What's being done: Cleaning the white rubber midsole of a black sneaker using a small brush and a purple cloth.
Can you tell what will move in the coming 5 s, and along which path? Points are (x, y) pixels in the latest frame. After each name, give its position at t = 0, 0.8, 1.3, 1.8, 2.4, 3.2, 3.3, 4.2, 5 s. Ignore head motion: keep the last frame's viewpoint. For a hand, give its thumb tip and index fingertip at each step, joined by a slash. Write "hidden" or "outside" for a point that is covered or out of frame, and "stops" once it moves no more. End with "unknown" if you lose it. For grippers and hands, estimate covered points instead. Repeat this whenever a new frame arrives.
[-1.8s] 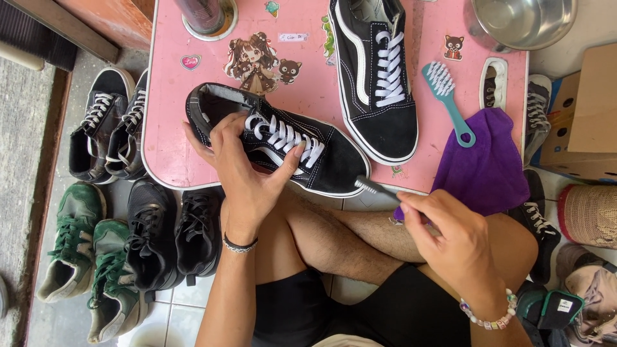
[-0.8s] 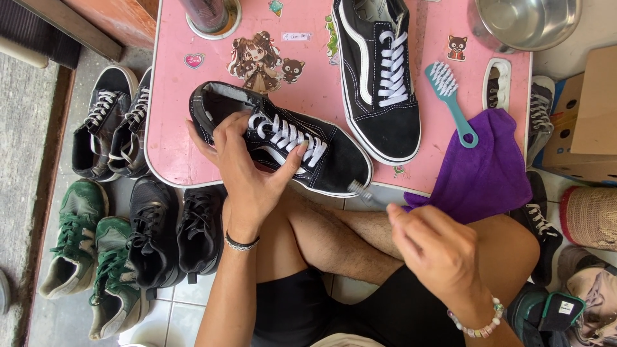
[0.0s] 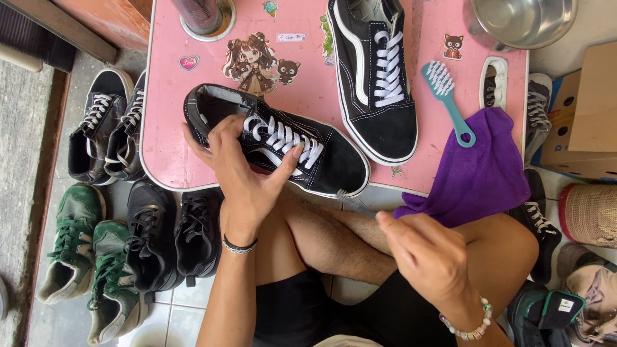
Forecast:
black toothbrush: (376, 216) (354, 220) (350, 210) (344, 214) (355, 213) (359, 215) (349, 211) (329, 210) (368, 183)
left hand: (303, 148)/(250, 119) (301, 147)/(251, 121) (300, 146)/(251, 122) (301, 147)/(248, 121) (303, 147)/(251, 121) (301, 147)/(250, 122) (301, 146)/(249, 121) (301, 145)/(253, 120) (338, 204)/(325, 187)
right hand: (386, 225)/(383, 216) (362, 225)/(357, 218) (358, 218)/(351, 207) (354, 218)/(347, 210) (366, 221)/(357, 209) (368, 223)/(358, 210) (359, 217)/(351, 209) (338, 216)/(330, 206) (357, 191)/(365, 157)

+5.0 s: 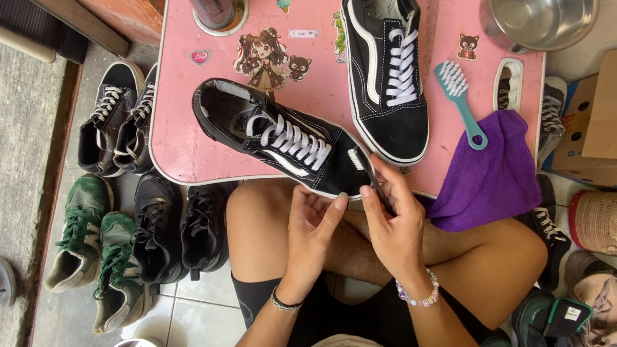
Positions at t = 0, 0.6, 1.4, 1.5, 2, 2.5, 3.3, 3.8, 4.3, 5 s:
black sneaker with white laces: (285, 140) (329, 133) (328, 105) (332, 103) (337, 101) (332, 97) stops
black toothbrush: (375, 183) (430, 151) (418, 105) (400, 115) (401, 120) (402, 118) (401, 120) (401, 127) (389, 182) (394, 181)
left hand: (343, 204)/(331, 186) (333, 221)/(326, 173) (315, 184)/(318, 157) (320, 177)/(328, 150) (326, 160)/(336, 138) (342, 163)/(332, 137) (343, 160)/(333, 138) (314, 153)/(328, 145) (320, 152)/(337, 145) (317, 155)/(334, 144)
right hand: (363, 191)/(373, 158) (384, 175)/(432, 144) (393, 130)/(394, 104) (379, 147)/(381, 117) (356, 177)/(383, 119) (377, 152)/(383, 119) (378, 150)/(381, 119) (400, 149)/(383, 124) (396, 204)/(391, 180) (399, 201)/(396, 178)

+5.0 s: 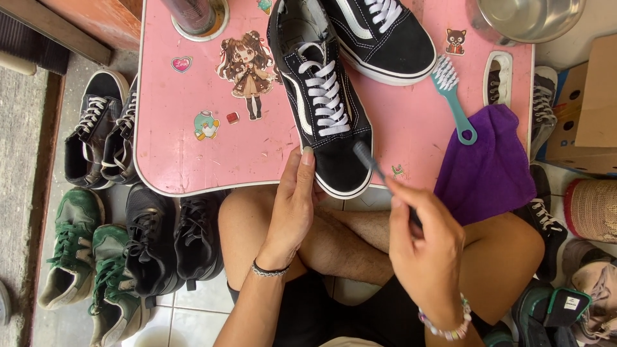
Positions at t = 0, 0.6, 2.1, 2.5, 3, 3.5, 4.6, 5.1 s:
black sneaker with white laces: (323, 97) (324, 95) (323, 94) (321, 95) (326, 94) (324, 100) (342, 88) (342, 87)
black toothbrush: (388, 183) (369, 187) (379, 206) (382, 205) (384, 206) (387, 195) (399, 163) (396, 163)
left hand: (308, 159)/(325, 147) (309, 157)/(326, 146) (306, 158)/(327, 146) (306, 159)/(325, 145) (313, 157)/(333, 147) (354, 76)/(306, 54) (341, 61)/(344, 28) (341, 59)/(341, 33)
right hand: (393, 203)/(389, 181) (375, 207)/(368, 187) (383, 226)/(375, 204) (388, 224)/(382, 202) (385, 225)/(377, 200) (390, 210)/(387, 190) (398, 177)/(401, 156) (398, 181)/(399, 161)

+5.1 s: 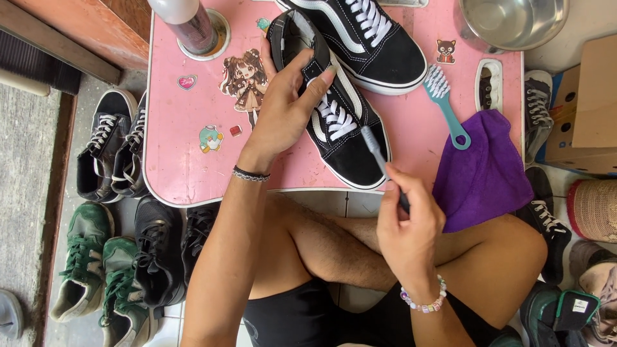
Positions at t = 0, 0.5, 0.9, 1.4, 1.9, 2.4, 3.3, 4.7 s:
black toothbrush: (387, 172) (366, 182) (361, 185) (355, 186) (360, 185) (371, 192) (357, 204) (356, 188)
left hand: (329, 78)/(328, 54) (333, 77)/(326, 56) (335, 75)/(327, 54) (336, 74)/(327, 55) (338, 75)/(325, 54) (336, 74)/(327, 55) (336, 74)/(323, 54) (344, 152)/(315, 55)
right hand: (390, 189)/(389, 169) (371, 198)/(365, 179) (368, 202)/(359, 180) (363, 205)/(354, 186) (369, 203)/(362, 184) (378, 209)/(373, 189) (363, 224)/(358, 205) (362, 206)/(357, 185)

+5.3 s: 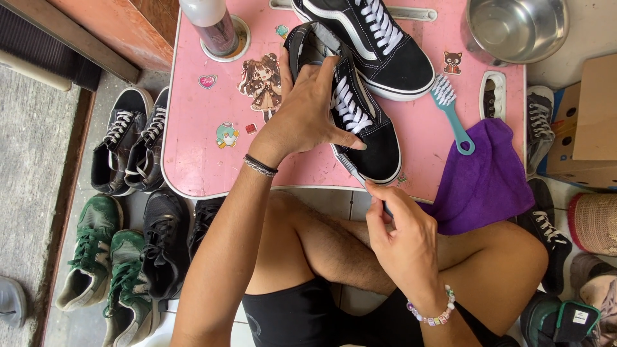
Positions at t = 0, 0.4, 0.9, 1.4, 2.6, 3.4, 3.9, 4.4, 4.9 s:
black sneaker with white laces: (344, 105) (347, 106) (342, 108) (341, 140) (335, 147) stops
black toothbrush: (368, 187) (338, 205) (344, 242) (439, 178) (420, 129) (440, 115) (448, 118) (438, 119) (359, 180)
left hand: (357, 151)/(337, 59) (361, 151)/(339, 58) (324, 80)/(332, 64) (325, 105)/(319, 77) (327, 124)/(315, 87) (315, 140)/(325, 121) (303, 123)/(315, 107) (311, 141)/(315, 113) (311, 131)/(324, 115)
right hand: (374, 207)/(372, 185) (346, 219)/(338, 201) (353, 255)/(343, 241) (429, 194)/(444, 174) (410, 147)/(425, 128) (430, 142)/(449, 122) (439, 146)/(441, 128) (433, 144)/(436, 128) (363, 196)/(366, 188)

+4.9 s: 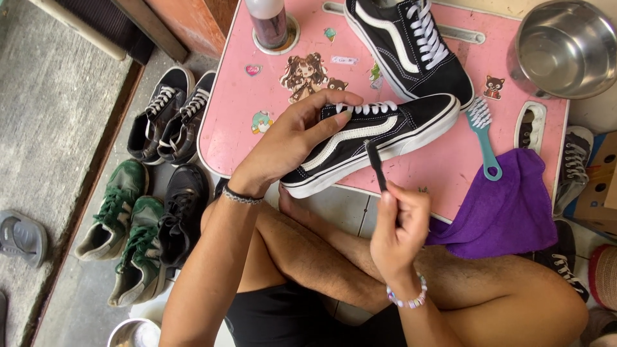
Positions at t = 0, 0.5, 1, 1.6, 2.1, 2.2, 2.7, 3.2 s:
black sneaker with white laces: (366, 141) (365, 137) (361, 131) (355, 128) (374, 142) (368, 141) (363, 135) (364, 143)
black toothbrush: (381, 179) (367, 198) (335, 224) (503, 158) (491, 156) (483, 159) (481, 160) (477, 160)
left hand: (345, 120)/(360, 107) (339, 116)/(353, 104) (333, 105)/(342, 94) (305, 124)/(298, 99) (328, 174)/(327, 157) (335, 200)/(322, 150) (314, 184)/(322, 147) (325, 193)/(311, 126)
right hand: (383, 196)/(387, 189) (366, 212)/(366, 206) (344, 238)/(342, 228) (492, 186)/(509, 171) (483, 179)/(498, 163) (475, 182)/(490, 165) (473, 181)/(485, 166) (470, 180)/(482, 166)

